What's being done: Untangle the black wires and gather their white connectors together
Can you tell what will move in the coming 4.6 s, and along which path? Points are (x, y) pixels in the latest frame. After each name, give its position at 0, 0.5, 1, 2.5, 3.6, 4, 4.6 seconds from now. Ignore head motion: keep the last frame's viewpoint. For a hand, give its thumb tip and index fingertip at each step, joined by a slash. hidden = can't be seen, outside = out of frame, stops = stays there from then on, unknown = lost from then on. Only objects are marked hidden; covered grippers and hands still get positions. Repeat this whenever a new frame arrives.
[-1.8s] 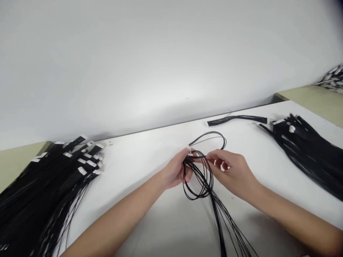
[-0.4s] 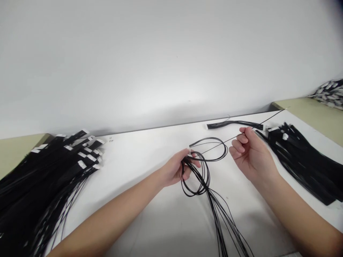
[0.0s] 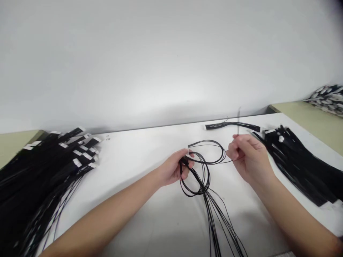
left hand: (188, 149)/(193, 157) (189, 148)/(195, 154) (191, 150)/(197, 156) (183, 145)/(187, 150) (182, 144)/(188, 150) (184, 145)/(188, 152) (184, 146)/(188, 154)
right hand: (233, 138)/(234, 141) (210, 157)/(215, 165) (210, 159)/(213, 164) (216, 169)/(222, 176) (197, 175)/(188, 176) (197, 179)/(193, 183) (195, 169)/(194, 173)

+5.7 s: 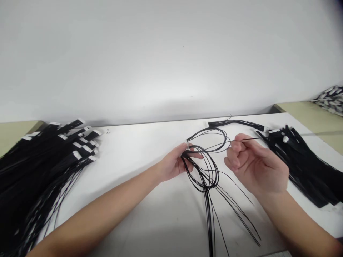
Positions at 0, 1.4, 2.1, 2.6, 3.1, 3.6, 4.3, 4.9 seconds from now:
black wire harness with white connectors: (200, 171) (203, 175) (204, 175) (204, 177) (204, 179) (202, 170) stops
left hand: (187, 143)/(192, 150) (192, 146)/(195, 155) (194, 149)/(198, 157) (196, 150)/(200, 160) (196, 151)/(200, 161) (188, 143)/(193, 150) stops
right hand: (248, 143)/(238, 141) (220, 157)/(220, 164) (217, 154)/(216, 157) (213, 156)/(210, 155) (211, 156)/(209, 155) (206, 164)/(206, 165) (202, 163)/(201, 167) (208, 158)/(209, 160)

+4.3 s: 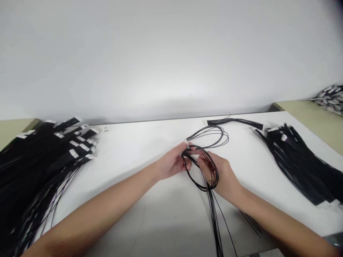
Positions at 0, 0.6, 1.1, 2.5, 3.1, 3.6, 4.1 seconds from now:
black wire harness with white connectors: (201, 169) (201, 168) (201, 168) (203, 172) (203, 175) (203, 177) (200, 166)
left hand: (188, 142)/(193, 149) (187, 141)/(192, 147) (187, 141)/(192, 148) (193, 147)/(197, 154) (196, 152)/(199, 160) (196, 152)/(198, 162) (186, 141)/(191, 148)
right hand: (200, 161)/(200, 166) (207, 157)/(207, 158) (258, 127)/(252, 128) (210, 157)/(209, 161) (210, 154)/(211, 157) (212, 154)/(210, 156) (220, 154)/(225, 150)

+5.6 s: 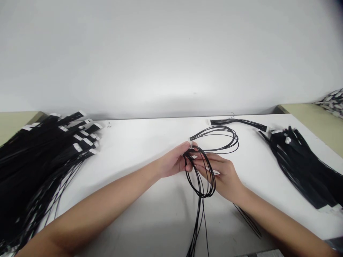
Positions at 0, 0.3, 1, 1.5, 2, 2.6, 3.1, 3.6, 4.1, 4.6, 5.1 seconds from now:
black wire harness with white connectors: (200, 170) (201, 170) (201, 168) (201, 168) (204, 174) (205, 175) (206, 178) (205, 174) (206, 165) stops
left hand: (191, 142)/(196, 151) (190, 142)/(196, 151) (190, 141)/(196, 147) (192, 143)/(196, 150) (196, 146)/(198, 155) (196, 147)/(199, 157) (200, 151)/(201, 161) (196, 146)/(200, 155) (190, 140)/(197, 146) (191, 141)/(198, 148) (191, 141)/(198, 149)
right hand: (200, 167)/(190, 165) (201, 167)/(195, 161) (235, 142)/(226, 142) (251, 153)/(249, 138) (221, 154)/(227, 162) (220, 154)/(222, 161) (212, 158)/(210, 158) (216, 155)/(214, 151) (202, 159)/(201, 163) (203, 159)/(196, 154) (201, 159)/(194, 152)

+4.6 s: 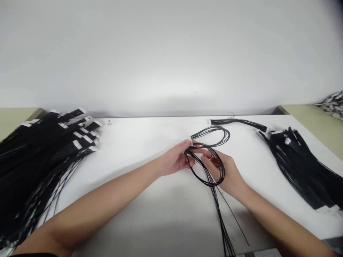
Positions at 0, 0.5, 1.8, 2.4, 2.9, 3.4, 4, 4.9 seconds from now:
black wire harness with white connectors: (205, 166) (205, 166) (204, 166) (205, 167) (205, 168) (205, 167) (204, 172) (190, 169)
left hand: (191, 139)/(198, 147) (191, 140)/(198, 148) (191, 140)/(196, 148) (194, 142)/(199, 150) (194, 142)/(200, 150) (194, 143)/(200, 151) (193, 147)/(198, 153) (169, 148)/(176, 152)
right hand: (202, 158)/(196, 153) (201, 158)/(194, 151) (258, 135)/(253, 132) (218, 154)/(217, 157) (219, 154)/(217, 158) (216, 155)/(215, 159) (211, 152)/(209, 151) (215, 150)/(216, 147)

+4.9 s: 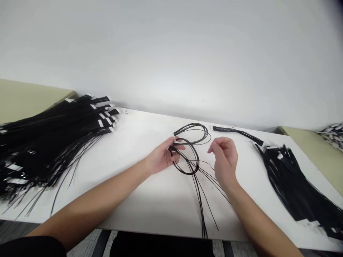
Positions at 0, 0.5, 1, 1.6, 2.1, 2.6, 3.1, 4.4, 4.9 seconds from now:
black wire harness with white connectors: (188, 157) (187, 160) (190, 156) (189, 158) (192, 164) (192, 165) (192, 165) (191, 161) (191, 160)
left hand: (174, 137)/(179, 142) (176, 138)/(180, 143) (176, 137)/(182, 142) (179, 139)/(183, 145) (182, 142)/(186, 150) (182, 142)/(186, 151) (183, 143)/(186, 152) (180, 139)/(185, 148) (178, 139)/(185, 145)
right hand: (211, 144)/(213, 143) (188, 158)/(187, 161) (221, 144)/(214, 143) (228, 147)/(226, 145) (203, 154)/(205, 159) (202, 153)/(205, 159) (202, 150)/(206, 157) (202, 151)/(203, 144) (189, 158)/(188, 160)

